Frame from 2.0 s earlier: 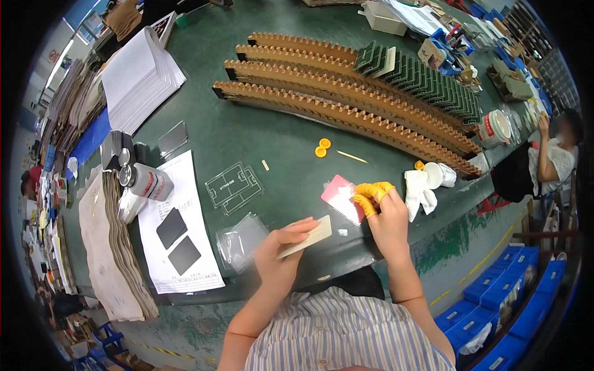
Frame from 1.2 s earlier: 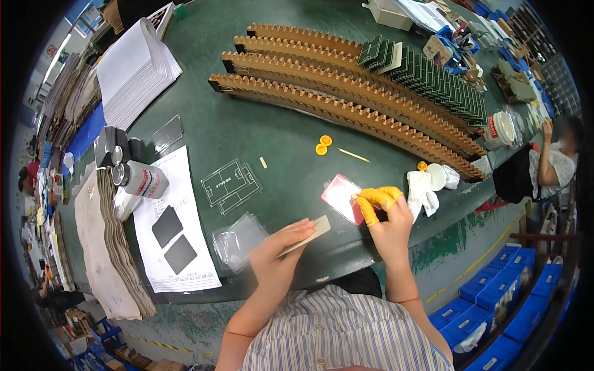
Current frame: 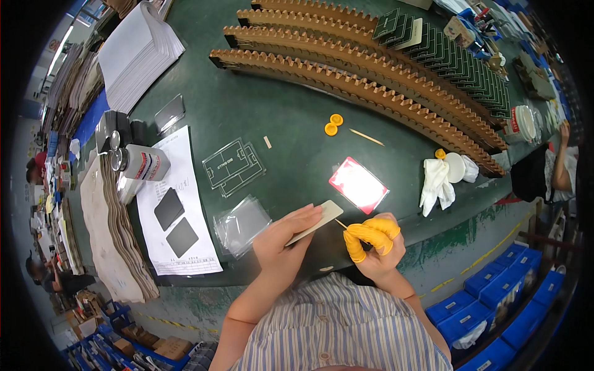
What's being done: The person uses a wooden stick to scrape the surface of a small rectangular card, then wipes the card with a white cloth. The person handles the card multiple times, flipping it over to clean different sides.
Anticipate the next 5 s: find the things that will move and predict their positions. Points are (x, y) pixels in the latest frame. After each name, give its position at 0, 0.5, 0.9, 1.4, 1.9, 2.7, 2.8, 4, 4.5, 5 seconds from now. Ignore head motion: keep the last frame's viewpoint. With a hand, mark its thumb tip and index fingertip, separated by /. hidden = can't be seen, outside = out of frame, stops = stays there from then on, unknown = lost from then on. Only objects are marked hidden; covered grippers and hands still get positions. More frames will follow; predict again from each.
rectangular card, cream and dark green: (316, 222) (316, 222) (316, 222) (316, 222) (317, 222) (317, 222) (317, 222) (317, 222) (309, 212) (310, 212)
thin wooden stick: (345, 227) (346, 226) (347, 226) (347, 226) (344, 227) (343, 228) (342, 228) (348, 228) (363, 191) (361, 192)
right hand: (342, 234)/(353, 227) (343, 234)/(353, 227) (344, 233)/(355, 227) (344, 233)/(354, 227) (342, 234)/(355, 228) (340, 235)/(351, 228) (339, 235)/(350, 228) (345, 233)/(356, 228) (368, 195)/(376, 188) (366, 195)/(375, 190)

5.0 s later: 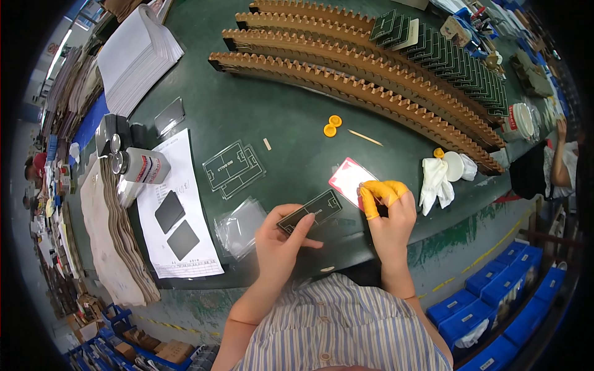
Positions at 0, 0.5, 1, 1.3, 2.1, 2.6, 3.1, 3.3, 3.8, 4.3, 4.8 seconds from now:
thin wooden stick: (360, 192) (343, 225) (340, 223) (340, 222) (341, 222) (340, 224) (340, 224) (342, 221) stops
right hand: (366, 195)/(374, 190) (341, 232)/(351, 226) (340, 231)/(349, 224) (339, 229)/(351, 224) (340, 229)/(350, 223) (339, 230)/(347, 224) (339, 230)/(348, 224) (340, 229)/(349, 223) stops

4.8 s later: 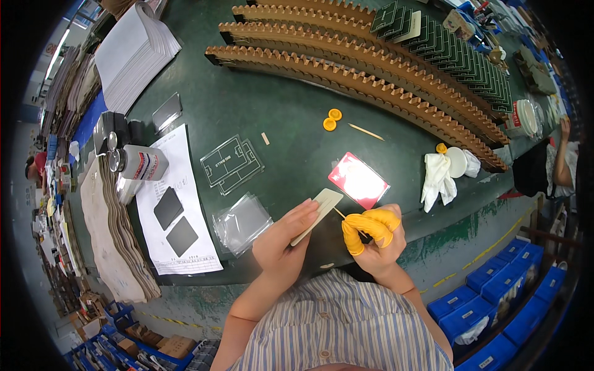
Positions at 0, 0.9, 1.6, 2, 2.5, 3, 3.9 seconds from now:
thin wooden stick: (344, 217) (341, 219) (335, 227) (340, 221) (342, 218) (351, 214) (361, 187)
right hand: (343, 224)/(352, 218) (341, 226)/(350, 221) (336, 233)/(343, 227) (340, 226)/(349, 221) (341, 226)/(350, 221) (349, 223)/(359, 217) (366, 194)/(373, 187)

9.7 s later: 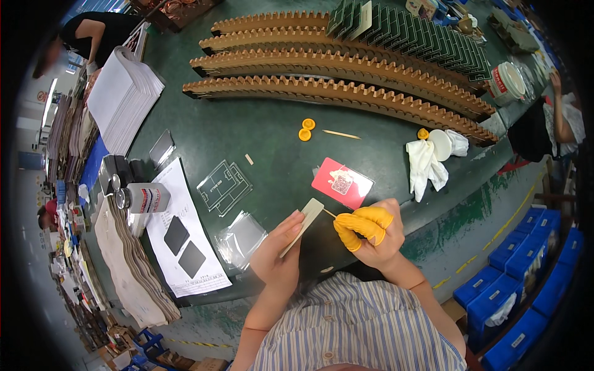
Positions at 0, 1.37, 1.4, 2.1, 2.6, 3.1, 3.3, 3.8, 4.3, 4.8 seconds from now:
rectangular card, cream and dark green: hidden (301, 223) (301, 222) (303, 225) (315, 245) (324, 251) (324, 256) (314, 248) (317, 254) (313, 239)
thin wooden stick: (334, 216) (364, 196) (365, 195) (366, 213) (367, 226) (368, 244) (366, 247) (373, 232) (363, 237) (397, 183)
right hand: (337, 226)/(345, 218) (356, 204)/(367, 189) (358, 202)/(368, 186) (356, 208)/(357, 197) (335, 245)/(354, 227) (342, 254)/(350, 248) (340, 257)/(346, 252) (337, 255)/(356, 235) (335, 256)/(347, 240) (387, 201)/(388, 194)

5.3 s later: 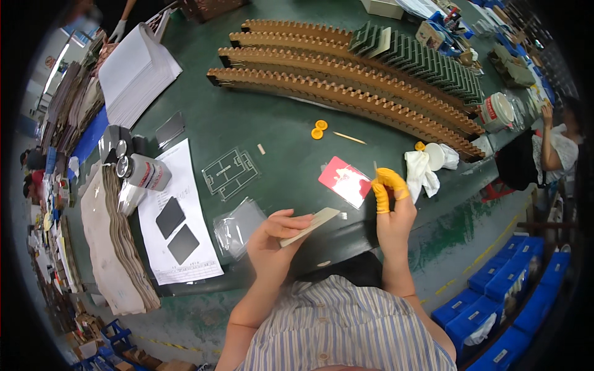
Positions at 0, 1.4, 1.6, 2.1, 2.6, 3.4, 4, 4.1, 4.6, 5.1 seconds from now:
rectangular card, cream and dark green: (311, 226) (301, 221) (303, 220) (303, 220) (303, 220) (303, 220) (302, 220) (302, 220) (301, 219) (295, 220)
thin wooden stick: (376, 172) (347, 222) (315, 244) (311, 240) (310, 239) (309, 239) (308, 239) (307, 241) (305, 242) hidden
right hand: (377, 186)/(383, 173) (342, 225)/(348, 220) (317, 246)/(319, 241) (313, 244)/(315, 238) (313, 244)/(316, 237) unknown

